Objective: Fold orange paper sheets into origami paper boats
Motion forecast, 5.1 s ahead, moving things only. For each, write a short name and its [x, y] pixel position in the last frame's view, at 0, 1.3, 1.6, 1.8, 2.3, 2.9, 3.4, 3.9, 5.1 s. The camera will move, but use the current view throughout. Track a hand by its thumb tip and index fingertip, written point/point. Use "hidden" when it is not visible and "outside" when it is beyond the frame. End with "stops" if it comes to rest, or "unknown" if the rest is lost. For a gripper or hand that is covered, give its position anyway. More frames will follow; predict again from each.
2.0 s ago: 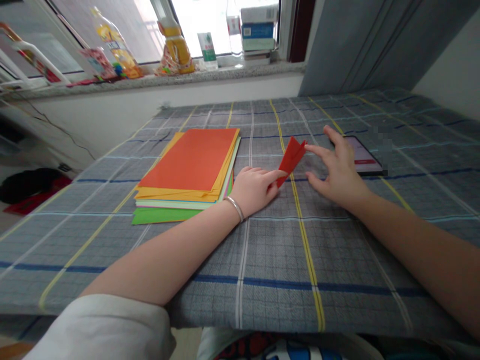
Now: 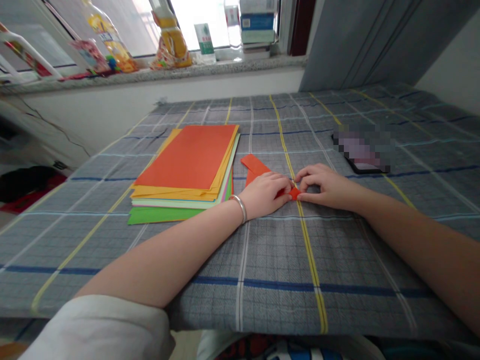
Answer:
left hand: [289, 196]/[286, 198] [286, 202]/[296, 204] [285, 201]/[292, 203] [285, 203]/[291, 205] [285, 202]/[291, 203] [288, 206]/[295, 203] [275, 200]/[287, 201] [275, 201]/[281, 202] [281, 197]/[280, 196]
right hand: [297, 198]/[305, 199] [303, 195]/[301, 196] [304, 197]/[296, 204] [303, 197]/[294, 203] [318, 197]/[306, 207] [313, 199]/[300, 206] [316, 199]/[300, 207] [316, 198]/[300, 207] [298, 198]/[305, 196]

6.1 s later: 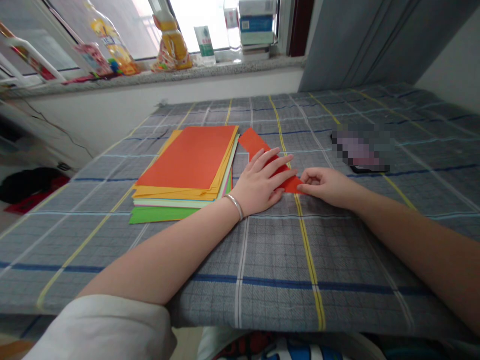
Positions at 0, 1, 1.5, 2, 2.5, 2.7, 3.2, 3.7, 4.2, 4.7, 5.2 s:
folded orange paper: [268, 163] [299, 198] [295, 196] [277, 181] [278, 182] [278, 181] [279, 180] [278, 179] stops
left hand: [282, 189]/[294, 175] [279, 203]/[304, 197] [280, 203]/[297, 191] [268, 189]/[271, 172] [281, 200]/[286, 175] [280, 200]/[290, 189] [281, 200]/[291, 185] [282, 199]/[291, 190] [284, 200]/[285, 197] [286, 201]/[296, 194] [288, 205]/[295, 194]
right hand: [295, 187]/[304, 190] [301, 183]/[285, 174] [300, 183]/[286, 174] [296, 202]/[284, 175] [303, 189]/[299, 185] [305, 185]/[305, 183] [306, 198]/[300, 195] [303, 189]/[303, 192] [301, 185]/[304, 190] [303, 183]/[299, 176] [309, 183]/[307, 181]

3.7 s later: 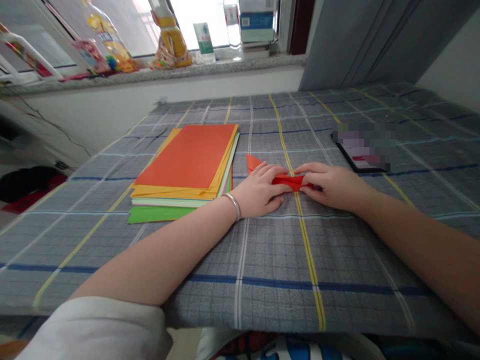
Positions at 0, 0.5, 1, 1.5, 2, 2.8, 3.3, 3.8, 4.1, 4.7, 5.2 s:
folded orange paper: [277, 178] [274, 175] [275, 175] [275, 176] [273, 175] [274, 174] [274, 175] [274, 175] [274, 176] [276, 179] [278, 163]
left hand: [281, 198]/[291, 189] [284, 199]/[285, 196] [286, 201]/[296, 193] [288, 204]/[295, 194] [288, 203]/[294, 194] [286, 202]/[291, 195] [287, 203]/[288, 195] [286, 202]/[286, 196] [287, 204]/[284, 200] [272, 180]/[264, 160] [266, 164]/[252, 128]
right hand: [303, 188]/[303, 191] [301, 185]/[304, 190] [303, 182]/[299, 175] [309, 182]/[307, 180] [307, 200]/[303, 201] [318, 195]/[322, 203] [326, 193]/[327, 200] [300, 179]/[303, 185] [295, 185]/[301, 186] [295, 189]/[305, 191] [307, 174]/[313, 176]

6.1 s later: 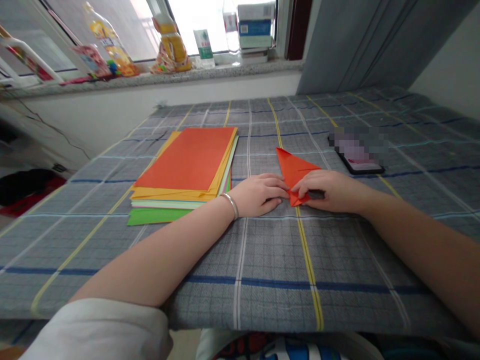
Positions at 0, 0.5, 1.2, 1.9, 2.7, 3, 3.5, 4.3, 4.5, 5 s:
left hand: [281, 200]/[291, 200] [279, 209]/[293, 211] [280, 210]/[296, 209] [282, 210]/[295, 209] [282, 211]/[293, 210] [282, 211]/[294, 210] [285, 209]/[296, 205] [285, 209]/[292, 214] [283, 203]/[288, 210] [281, 185]/[282, 172]
right hand: [302, 202]/[297, 203] [297, 196]/[296, 200] [294, 196]/[298, 197] [303, 187]/[296, 185] [298, 196]/[294, 170] [302, 192]/[297, 170] [306, 187]/[296, 169] [297, 190]/[292, 165] [298, 187]/[294, 163] [298, 181]/[294, 157]

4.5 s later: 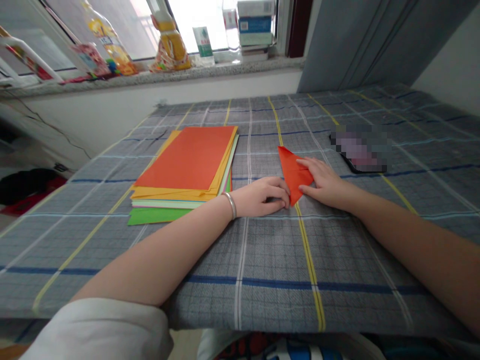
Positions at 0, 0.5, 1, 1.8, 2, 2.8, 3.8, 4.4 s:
folded orange paper: [295, 175] [292, 173] [291, 162] [292, 170] [292, 174] [289, 190] stops
left hand: [284, 203]/[288, 209] [281, 184]/[282, 171] [284, 179]/[293, 158] [277, 177]/[288, 157] [274, 177]/[286, 159] [269, 181]/[282, 170] [271, 203]/[291, 179] [271, 189]/[278, 168]
right hand: [299, 186]/[294, 162] [299, 180]/[294, 156] [290, 178]/[302, 139] [297, 181]/[290, 147] [302, 185]/[291, 149] [309, 192]/[287, 170] [307, 203]/[286, 185] [313, 189]/[314, 187]

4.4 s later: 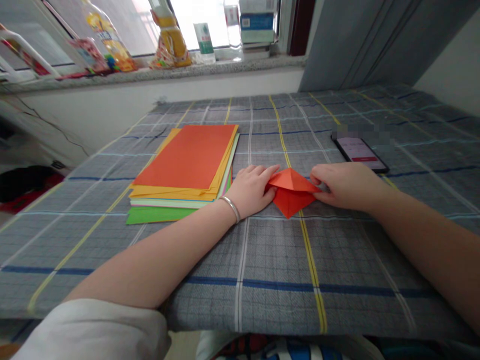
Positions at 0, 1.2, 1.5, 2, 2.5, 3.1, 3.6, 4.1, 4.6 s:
left hand: [272, 188]/[280, 168] [266, 182]/[277, 173] [267, 184]/[277, 176] [281, 193]/[280, 177] [281, 193]/[281, 174] [285, 188]/[286, 169] [286, 179]/[286, 162] [279, 188]/[275, 169] [278, 200]/[263, 192]
right hand: [314, 189]/[315, 188] [312, 185]/[310, 190] [313, 186]/[311, 192] [295, 186]/[294, 170] [292, 198]/[288, 177] stops

